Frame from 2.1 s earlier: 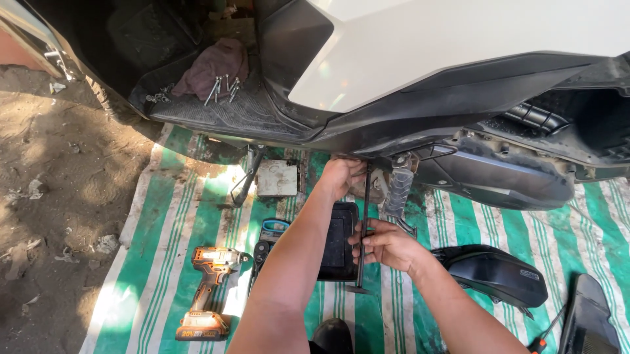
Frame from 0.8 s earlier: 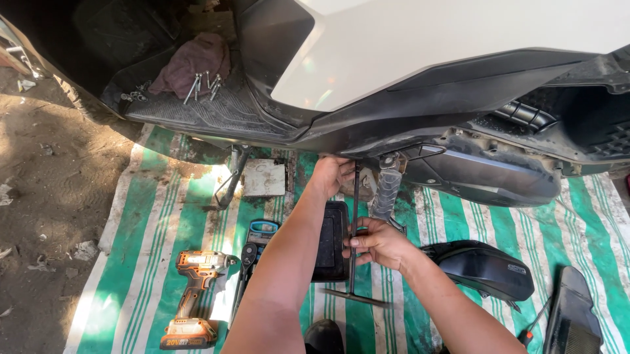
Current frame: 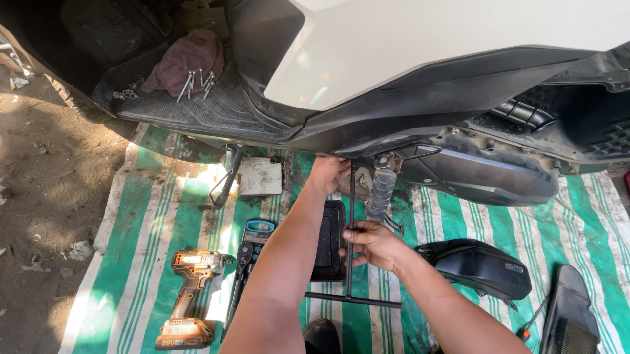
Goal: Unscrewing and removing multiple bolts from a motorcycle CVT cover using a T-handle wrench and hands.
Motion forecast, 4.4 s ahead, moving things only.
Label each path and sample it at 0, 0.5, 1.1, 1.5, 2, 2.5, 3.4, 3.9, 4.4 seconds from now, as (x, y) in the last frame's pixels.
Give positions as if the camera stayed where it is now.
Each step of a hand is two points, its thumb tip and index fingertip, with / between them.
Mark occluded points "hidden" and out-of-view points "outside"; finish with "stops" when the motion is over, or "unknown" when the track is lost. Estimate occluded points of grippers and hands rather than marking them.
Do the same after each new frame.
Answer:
black T-handle wrench: (350, 233) (351, 233) (347, 250) (357, 260) (358, 246) (347, 234) (353, 234) (356, 242) (361, 251)
left hand: (351, 152)/(343, 144) (352, 149)/(343, 144) (341, 165)/(340, 160) (322, 169)/(328, 157) (355, 173)/(362, 140) (360, 170)/(359, 156) (329, 208)/(336, 193) (368, 284)/(350, 292) (363, 289)/(365, 278)
right hand: (344, 233)/(343, 230) (343, 234)/(345, 229) (345, 260)/(340, 254) (356, 256)/(344, 240) (364, 228)/(355, 218) (357, 219)/(360, 219) (359, 209)/(358, 208) (358, 206)/(356, 206) (377, 305)/(365, 312)

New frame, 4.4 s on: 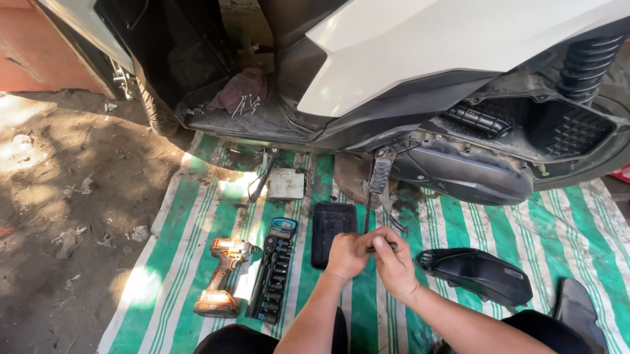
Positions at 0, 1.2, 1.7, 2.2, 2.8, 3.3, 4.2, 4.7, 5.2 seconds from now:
black T-handle wrench: (368, 211) (363, 208) (367, 210) (361, 199) (362, 207) (362, 206) (364, 208) (369, 209) (373, 211)
left hand: (370, 250)/(372, 243) (368, 222)/(393, 242) (362, 321)/(361, 327) (324, 180)/(325, 189) (326, 184)/(325, 191) (324, 182)/(321, 189) (321, 174)/(324, 187) (316, 168)/(323, 185) (320, 167)/(325, 183)
right hand: (377, 239)/(368, 245) (373, 214)/(362, 204) (367, 209)/(363, 203) (362, 209)/(360, 201) (363, 206)/(360, 197) (363, 207)/(357, 196) (367, 206)/(359, 194) stops

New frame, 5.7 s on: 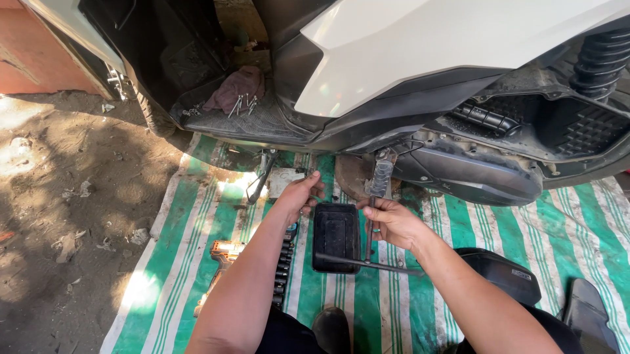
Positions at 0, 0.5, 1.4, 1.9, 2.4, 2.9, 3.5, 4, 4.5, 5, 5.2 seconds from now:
black T-handle wrench: (370, 216) (371, 216) (369, 220) (367, 219) (363, 220) (368, 240) (391, 282) (428, 262) (420, 256) (399, 236) (392, 236)
left hand: (317, 171)/(323, 187) (326, 191)/(331, 190) (379, 168)/(374, 142) (376, 170)/(373, 150) (378, 170)/(380, 153) (364, 182)/(367, 173) (315, 176)/(318, 178) (363, 202)/(368, 198) (375, 177)/(386, 170) (381, 167)/(394, 164) (386, 165)/(400, 163)
right hand: (366, 210)/(362, 204) (365, 210)/(365, 205) (371, 223)/(364, 213) (372, 213)/(364, 208) (362, 215)/(358, 216) (365, 260)/(363, 260) (389, 287)/(387, 287) (425, 270)/(421, 270) (417, 262)/(413, 269) (396, 231)/(391, 240) (389, 226)/(383, 236)

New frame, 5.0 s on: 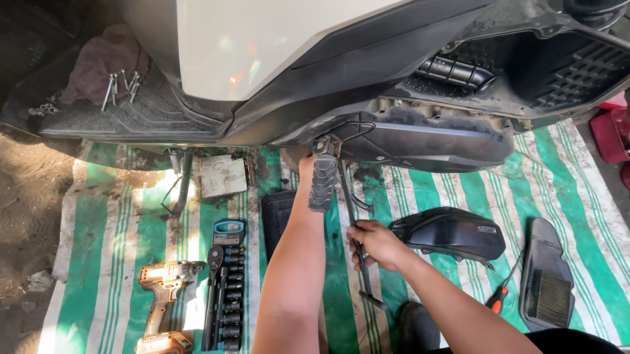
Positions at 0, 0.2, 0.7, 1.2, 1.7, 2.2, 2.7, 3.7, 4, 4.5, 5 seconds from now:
black T-handle wrench: (354, 232) (346, 233) (346, 226) (344, 224) (340, 231) (342, 239) (341, 239) (344, 240) (348, 239) (344, 227) (338, 226)
left hand: (322, 146)/(336, 138) (327, 145)/(343, 139) (318, 192)/(333, 191) (349, 174)/(359, 178) (337, 218)/(341, 222) (355, 292)/(338, 300) (347, 295)/(337, 297) (360, 283)/(360, 266) (379, 297)/(364, 293) (315, 159)/(314, 162) (324, 157)/(319, 157)
right hand: (350, 227)/(346, 237) (341, 223)/(336, 234) (343, 220)/(336, 231) (342, 215)/(332, 221) (337, 216)/(332, 221) (342, 236)/(347, 229) (381, 280)/(378, 303) (359, 287)/(345, 282) (348, 244)/(340, 237) (335, 237)/(343, 229) (335, 235)/(335, 228)

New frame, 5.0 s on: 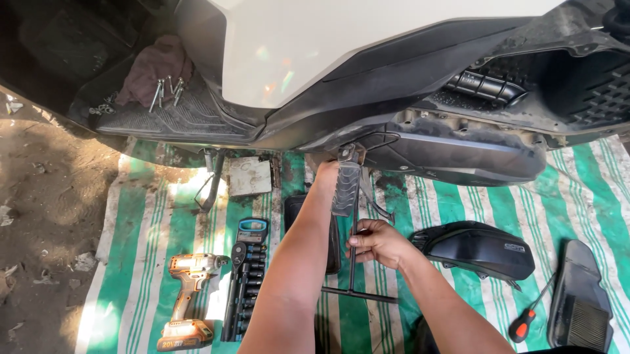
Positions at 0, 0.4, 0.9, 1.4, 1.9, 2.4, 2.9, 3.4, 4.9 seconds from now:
left hand: (345, 163)/(340, 163) (348, 157)/(346, 159) (346, 155)/(348, 156) (352, 152)/(346, 154) (350, 154)/(351, 160) (350, 153)/(343, 158) (349, 160)/(350, 159) (350, 163)/(354, 163) (352, 164)/(354, 164)
right hand: (351, 240)/(351, 234) (355, 242)/(353, 234) (354, 237)/(353, 231) (356, 239)/(353, 228) stops

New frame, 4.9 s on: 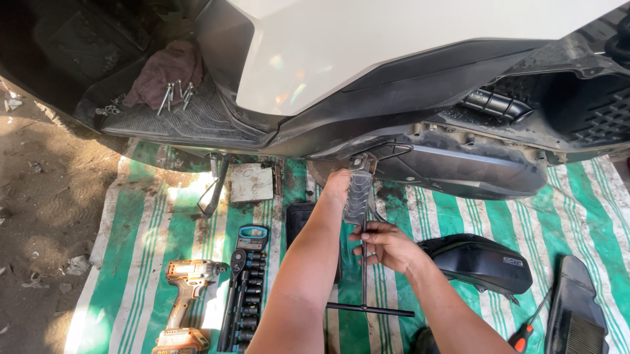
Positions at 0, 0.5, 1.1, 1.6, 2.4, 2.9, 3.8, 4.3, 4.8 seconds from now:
black T-handle wrench: (364, 242) (359, 242) (360, 241) (361, 243) (372, 245) (367, 258) (368, 314) outside outside
handful of short silver bolts: hidden hidden hidden hidden hidden hidden (290, 239) (273, 328) (322, 319)
left hand: (355, 172)/(357, 172) (354, 166)/(354, 165) (359, 173)/(357, 175) (353, 171)/(357, 177) (356, 172)/(360, 176) (361, 176)/(362, 182) (245, 216)/(286, 214) (223, 319)/(255, 313) (302, 319)/(306, 286)
right hand: (360, 234)/(357, 229) (357, 236)/(355, 230) (356, 238)/(355, 229) (356, 238)/(354, 231) (364, 237)/(362, 231) (358, 249)/(358, 241) (344, 296)/(350, 283) (342, 306)/(336, 284) (331, 329)/(330, 304)

